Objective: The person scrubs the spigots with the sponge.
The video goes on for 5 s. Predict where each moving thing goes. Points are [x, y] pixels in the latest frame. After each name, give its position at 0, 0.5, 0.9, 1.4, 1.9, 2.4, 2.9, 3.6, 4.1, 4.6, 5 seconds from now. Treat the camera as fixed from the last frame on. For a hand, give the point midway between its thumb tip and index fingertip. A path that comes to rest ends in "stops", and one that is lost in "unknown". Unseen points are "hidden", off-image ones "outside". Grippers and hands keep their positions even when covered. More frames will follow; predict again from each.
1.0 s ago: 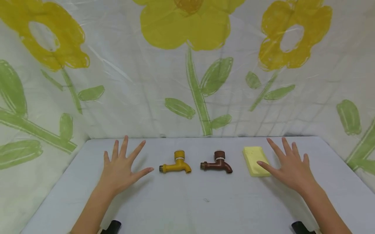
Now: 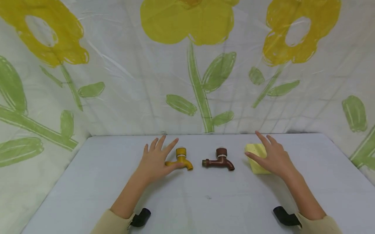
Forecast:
brown spigot: [221, 162] [221, 162] [221, 162] [221, 162] [222, 162] [223, 159] [223, 149] [223, 143] [222, 145] [224, 146] [224, 148]
yellow sponge: [257, 158] [257, 158] [257, 158] [257, 158] [258, 158] [254, 157] [245, 154] [241, 150] [237, 150] [239, 147] [239, 147]
left hand: [178, 153] [196, 156] [207, 157] [211, 163] [212, 162] [211, 159] [210, 152] [210, 148] [211, 149] [214, 152] [216, 153]
right hand: [250, 143] [249, 144] [251, 148] [251, 151] [250, 151] [246, 148] [238, 146] [236, 145] stops

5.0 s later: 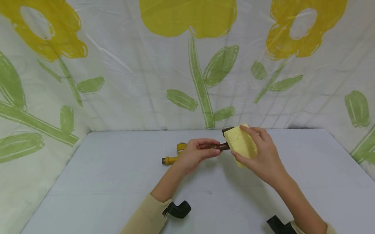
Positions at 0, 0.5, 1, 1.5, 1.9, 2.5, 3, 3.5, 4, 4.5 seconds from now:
brown spigot: [226, 144] [226, 143] [225, 141] [225, 130] [225, 129] [220, 134] [219, 134] [218, 144] [214, 142] [211, 144]
yellow sponge: [240, 144] [242, 145] [242, 146] [236, 148] [231, 151] [228, 155] [231, 153] [236, 151] [231, 156] [234, 154]
left hand: [217, 149] [216, 147] [215, 145] [215, 145] [214, 142] [210, 134] stops
right hand: [236, 140] [235, 141] [234, 142] [228, 145] [226, 148] [221, 153] [225, 152] [229, 149] [225, 153] [227, 151]

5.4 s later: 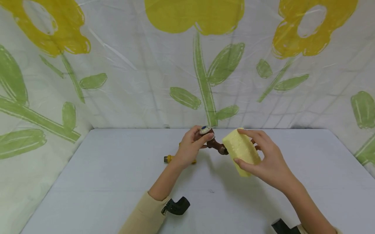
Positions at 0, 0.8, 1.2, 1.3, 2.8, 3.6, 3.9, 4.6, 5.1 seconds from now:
yellow sponge: [241, 151] [251, 145] [249, 146] [250, 145] [248, 143] [249, 141] [236, 146] [239, 144] [236, 145]
left hand: [209, 134] [212, 137] [213, 136] [213, 137] [215, 139] [215, 135] stops
right hand: [234, 147] [247, 136] [245, 136] [246, 136] [243, 140] [241, 140] [232, 144] [234, 144] [230, 145]

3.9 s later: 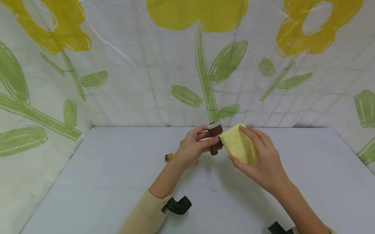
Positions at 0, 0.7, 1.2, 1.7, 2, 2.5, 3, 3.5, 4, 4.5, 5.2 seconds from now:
left hand: [216, 134] [215, 133] [215, 134] [214, 134] [214, 134] [213, 131] [214, 133] [216, 135] [220, 142] stops

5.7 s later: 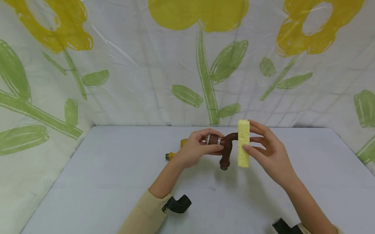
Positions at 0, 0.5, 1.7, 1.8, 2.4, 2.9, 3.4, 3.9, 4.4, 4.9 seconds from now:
brown spigot: [226, 144] [226, 145] [226, 146] [226, 145] [221, 138] [220, 134] [221, 135] [220, 134] [221, 134] [217, 128]
yellow sponge: [244, 143] [242, 145] [242, 145] [242, 145] [236, 149] [231, 153] [230, 152] [229, 153] [229, 152] [226, 159]
left hand: [220, 143] [220, 143] [220, 144] [220, 142] [210, 133] [211, 127] [211, 128] [211, 128] [211, 128] [206, 123]
right hand: [243, 134] [241, 136] [242, 136] [242, 136] [235, 141] [230, 145] [231, 144] [230, 145] [231, 145] [226, 150]

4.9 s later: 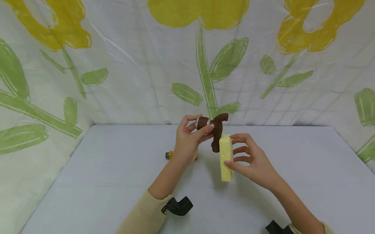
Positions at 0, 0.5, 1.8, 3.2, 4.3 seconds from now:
brown spigot: [217, 127] [224, 134] [221, 130] [221, 129] [224, 139]
yellow sponge: [226, 158] [233, 149] [230, 155] [232, 150] [234, 149]
left hand: [206, 122] [213, 127] [209, 124] [208, 124] [216, 130]
right hand: [226, 149] [234, 142] [230, 146] [234, 141] [234, 139]

